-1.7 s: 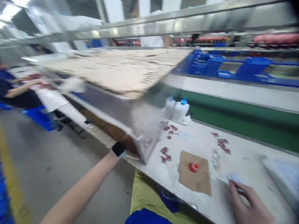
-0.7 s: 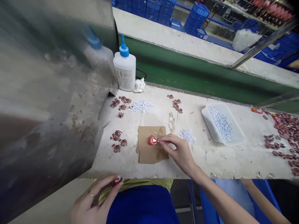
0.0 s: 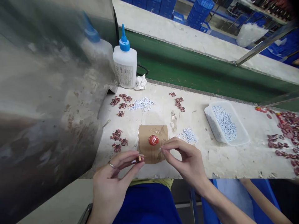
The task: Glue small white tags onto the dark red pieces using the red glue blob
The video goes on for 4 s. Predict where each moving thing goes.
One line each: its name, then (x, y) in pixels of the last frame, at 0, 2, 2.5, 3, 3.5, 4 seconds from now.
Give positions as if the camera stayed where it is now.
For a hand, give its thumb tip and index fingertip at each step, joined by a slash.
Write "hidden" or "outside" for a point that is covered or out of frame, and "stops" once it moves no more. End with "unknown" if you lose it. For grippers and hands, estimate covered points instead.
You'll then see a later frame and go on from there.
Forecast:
dark red piece: (139, 159) (188, 107) stops
dark red piece: hidden hidden hidden (114, 184) (139, 160) (150, 166)
small white tag: hidden hidden hidden (163, 140) (159, 140) (158, 165)
right hand: (163, 150)/(161, 151) (183, 134)/(180, 134) (180, 139)/(176, 141) (168, 142)/(164, 142) (162, 141)/(158, 142) (162, 167)/(159, 169)

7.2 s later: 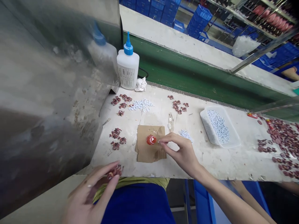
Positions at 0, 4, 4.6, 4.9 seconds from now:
dark red piece: hidden (125, 174) (137, 159) (130, 156)
small white tag: hidden hidden (167, 143) (157, 140)
left hand: (116, 178)/(115, 167) (128, 175)/(125, 169) (139, 161)/(138, 154) (133, 159)/(133, 150)
right hand: (162, 143)/(159, 144) (183, 148)/(175, 147) (170, 144)/(168, 146) (162, 141)/(157, 142)

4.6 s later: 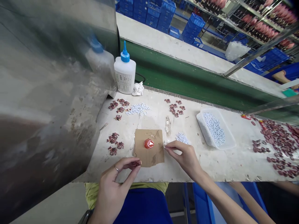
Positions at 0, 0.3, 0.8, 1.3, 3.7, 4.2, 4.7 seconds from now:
dark red piece: (135, 164) (128, 161) (135, 166) (143, 171) hidden hidden hidden
small white tag: (164, 147) (155, 144) (155, 146) (150, 169) hidden hidden hidden
left hand: (137, 166)/(136, 160) (131, 164)/(131, 155) (137, 168)/(139, 162) (142, 173)/(146, 168) unknown
right hand: (168, 148)/(166, 149) (159, 145)/(155, 146) (159, 147)/(155, 148) (154, 173)/(150, 174) (178, 143)/(175, 145) (159, 144)/(156, 145) (158, 144)/(155, 146)

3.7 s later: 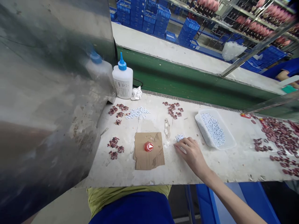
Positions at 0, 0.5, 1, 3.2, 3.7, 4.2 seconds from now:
right hand: (177, 145)/(175, 147) (158, 147)/(155, 148) (157, 147)/(154, 149) (177, 140)/(174, 141) (181, 143)/(179, 143) (181, 145)/(177, 147)

